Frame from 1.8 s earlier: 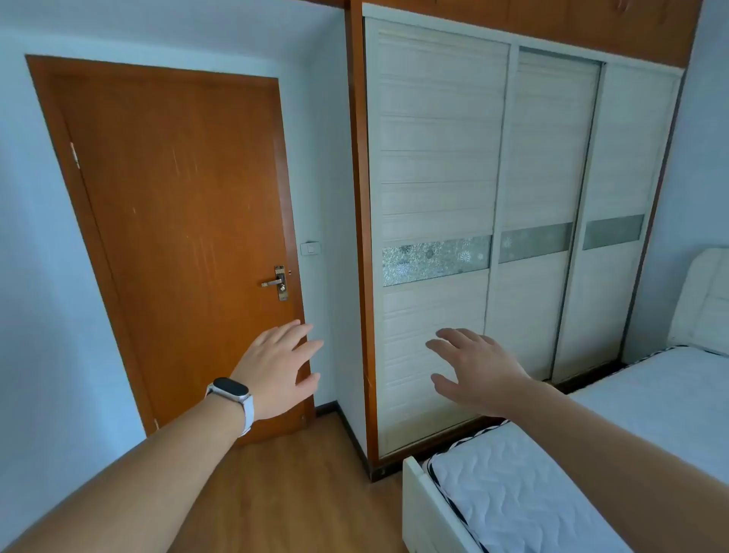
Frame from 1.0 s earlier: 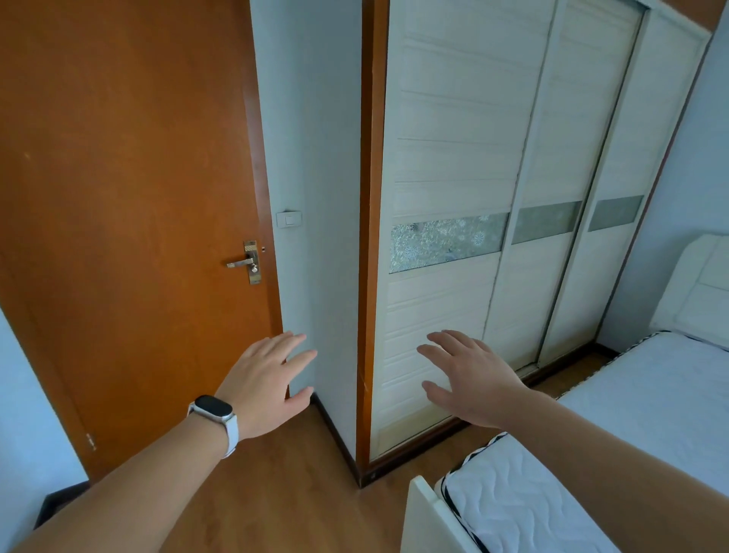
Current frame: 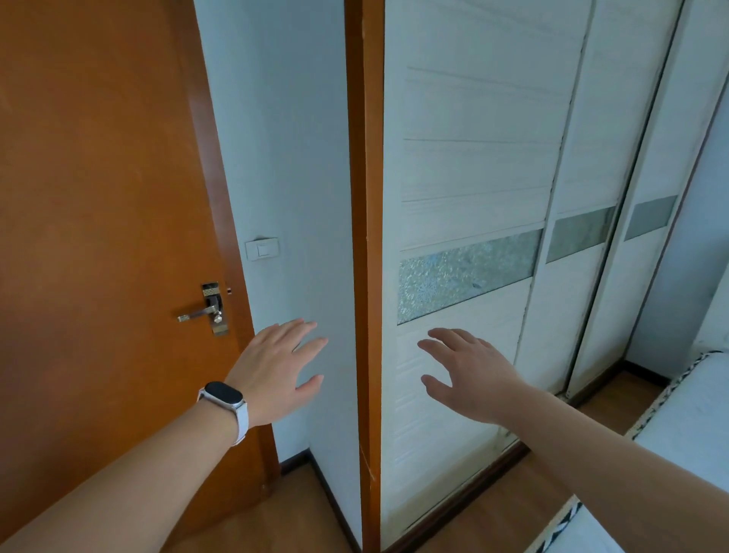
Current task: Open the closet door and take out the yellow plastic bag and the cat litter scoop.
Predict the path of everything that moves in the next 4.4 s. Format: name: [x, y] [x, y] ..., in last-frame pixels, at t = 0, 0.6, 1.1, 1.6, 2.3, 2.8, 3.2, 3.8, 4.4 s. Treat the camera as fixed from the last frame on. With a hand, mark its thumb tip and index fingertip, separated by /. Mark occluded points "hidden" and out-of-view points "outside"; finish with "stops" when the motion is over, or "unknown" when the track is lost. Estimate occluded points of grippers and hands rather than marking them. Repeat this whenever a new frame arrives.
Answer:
white sliding closet door: [474, 234] [474, 234] [474, 234] [475, 231] [480, 226] [491, 223] [493, 216] [493, 216] [501, 214]
left hand: [319, 376]/[322, 343] [385, 271]/[385, 252] [394, 183]/[399, 170] [382, 182]/[382, 176] [381, 181]/[381, 176] [383, 183]/[380, 179] [419, 186]/[425, 153] [435, 195]/[432, 154] [449, 192]/[447, 153]
right hand: [424, 373]/[418, 339] [430, 283]/[427, 266] [402, 233]/[402, 214] [386, 214]/[384, 194] [391, 214]/[395, 192] [415, 213]/[419, 190] [414, 228]/[429, 197] [412, 237]/[427, 206] [430, 236]/[446, 211]

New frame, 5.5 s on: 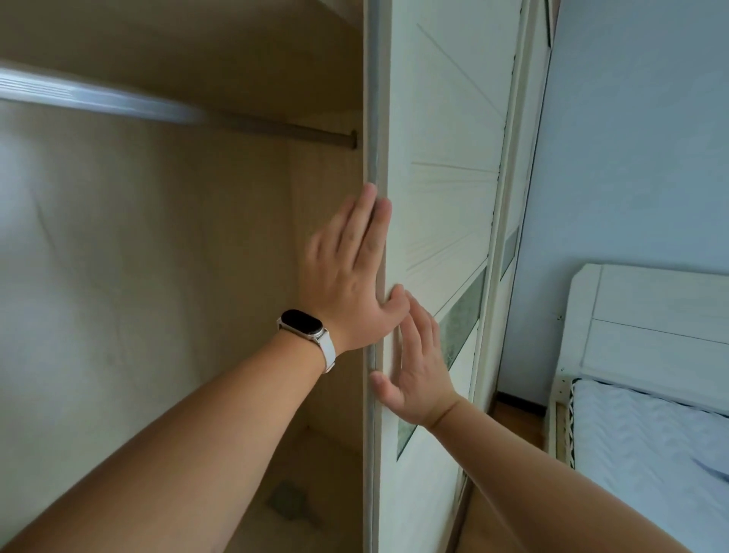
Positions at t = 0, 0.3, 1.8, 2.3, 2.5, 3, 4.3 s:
white sliding closet door: [447, 279] [468, 265] [456, 259] stops
left hand: [403, 281]/[382, 198] [424, 268]/[412, 197] [307, 361]/[311, 330] [191, 494]/[190, 460] [180, 519]/[171, 492] [197, 543]/[172, 538] outside
right hand: [368, 359]/[392, 298] [399, 329]/[415, 283] [384, 348]/[384, 325] [296, 439]/[299, 411] [279, 460]/[282, 435] [269, 515]/[268, 504] [307, 535]/[313, 527]

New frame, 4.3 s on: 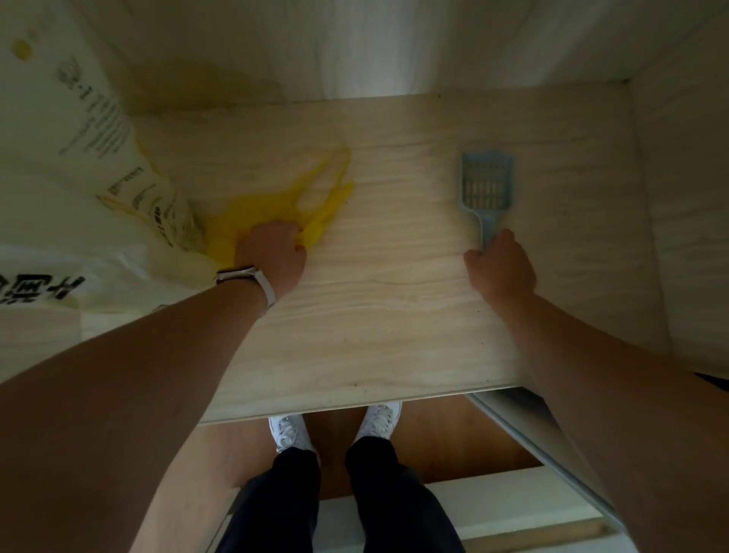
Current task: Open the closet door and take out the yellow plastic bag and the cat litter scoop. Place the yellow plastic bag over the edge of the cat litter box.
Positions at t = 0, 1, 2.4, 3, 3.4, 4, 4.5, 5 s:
yellow plastic bag: [273, 214] [205, 382] outside outside hidden hidden hidden hidden
gray-blue cat litter scoop: [486, 196] [418, 234] hidden hidden hidden hidden hidden hidden
left hand: [297, 240]/[292, 237] [122, 347]/[117, 371] unknown
right hand: [481, 250]/[495, 248] [476, 345]/[485, 356] outside unknown

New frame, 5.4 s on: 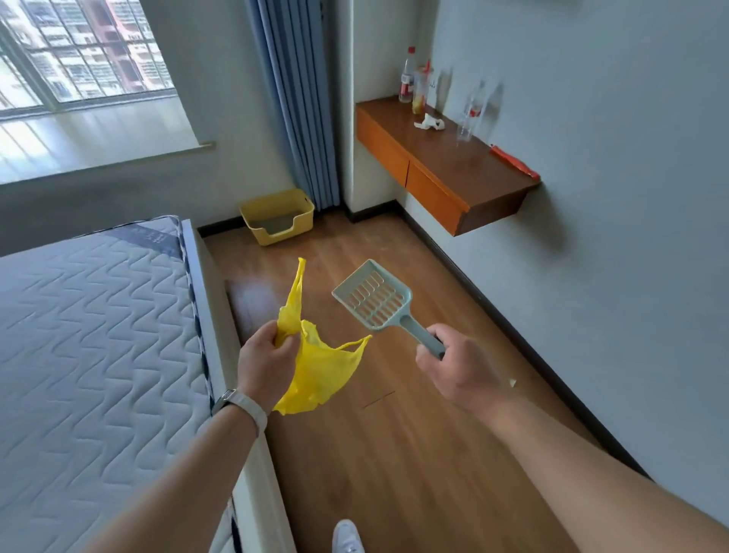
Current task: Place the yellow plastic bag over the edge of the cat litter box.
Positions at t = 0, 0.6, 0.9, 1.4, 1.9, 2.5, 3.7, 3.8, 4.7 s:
yellow plastic bag: [316, 367] [265, 274] [267, 223] [273, 167] [252, 144] [242, 122] [250, 135] [249, 147] [261, 196]
gray-blue cat litter scoop: [384, 302] [338, 209] [334, 163] [335, 123] [294, 96] [280, 92] [270, 121] [270, 137] [277, 217]
left hand: [291, 331]/[289, 347] [246, 250]/[246, 256] [247, 200]/[248, 208] [257, 149]/[257, 155] [239, 131]/[240, 136] [230, 113]/[232, 114] [239, 129]/[240, 131] [239, 142]/[240, 144] [254, 192]/[253, 194]
right hand: [420, 345]/[426, 355] [362, 237]/[367, 244] [357, 186]/[360, 190] [354, 141]/[356, 145] [310, 109]/[312, 112] [296, 101]/[299, 103] [284, 123]/[286, 124] [284, 137]/[285, 138] [286, 217]/[288, 217]

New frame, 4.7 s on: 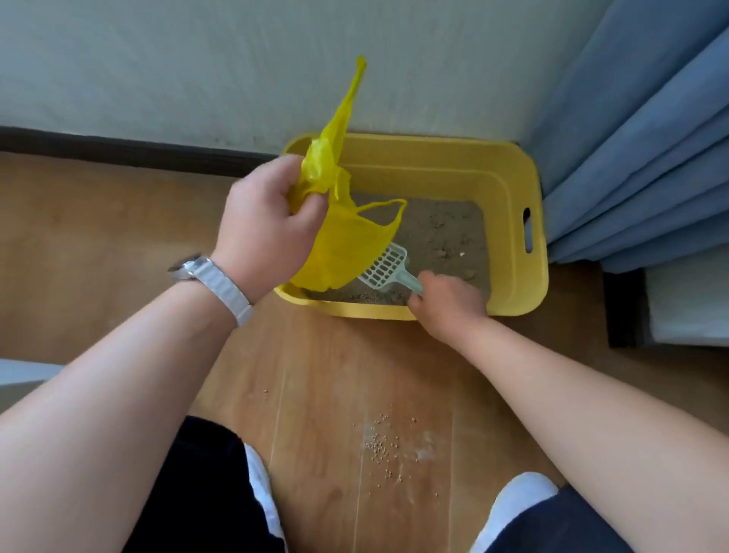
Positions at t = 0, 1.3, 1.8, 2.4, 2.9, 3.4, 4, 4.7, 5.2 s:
yellow plastic bag: [339, 234] [385, 250] [388, 245] [428, 273] [418, 276] [433, 262] [398, 286] [379, 292] [388, 296]
gray-blue cat litter scoop: [388, 268] hidden hidden hidden hidden [385, 283] stops
left hand: [316, 188]/[305, 204] [362, 171]/[370, 183] [326, 123]/[309, 76] [373, 251]/[392, 238] [363, 260]/[357, 268] [400, 233]/[347, 264] [353, 298]/[333, 244] [350, 303]/[354, 283] [342, 317]/[343, 249]
right hand: [417, 289]/[425, 289] [400, 271]/[403, 228] [452, 249]/[445, 255] [460, 256]/[459, 267] [464, 253]/[486, 275] [472, 231]/[512, 266] [450, 329]/[483, 299] [406, 306]/[393, 292] [434, 351]/[425, 272]

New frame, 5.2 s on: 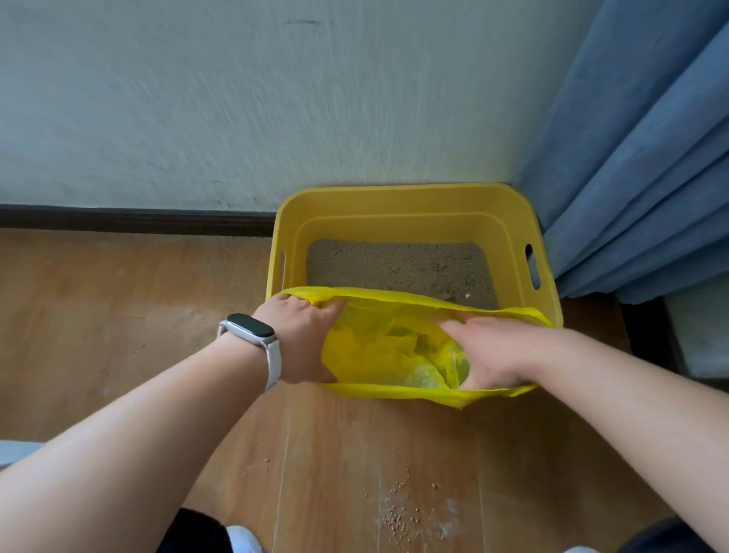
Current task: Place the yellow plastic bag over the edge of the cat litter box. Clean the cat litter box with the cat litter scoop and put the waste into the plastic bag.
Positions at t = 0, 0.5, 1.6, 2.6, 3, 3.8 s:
yellow plastic bag: [393, 345] [394, 435] [379, 402] [384, 405] stops
gray-blue cat litter scoop: [389, 332] [389, 332] [389, 332] [383, 322] stops
left hand: [344, 372]/[342, 299] [316, 472]/[342, 403] [322, 404]/[326, 363] [315, 379]/[318, 340] [320, 384]/[317, 342] [329, 361]/[304, 356]
right hand: [448, 404]/[430, 317] [461, 481]/[439, 403] [429, 399]/[433, 385] [407, 368]/[411, 375] [402, 351]/[418, 356] [394, 344]/[405, 337]

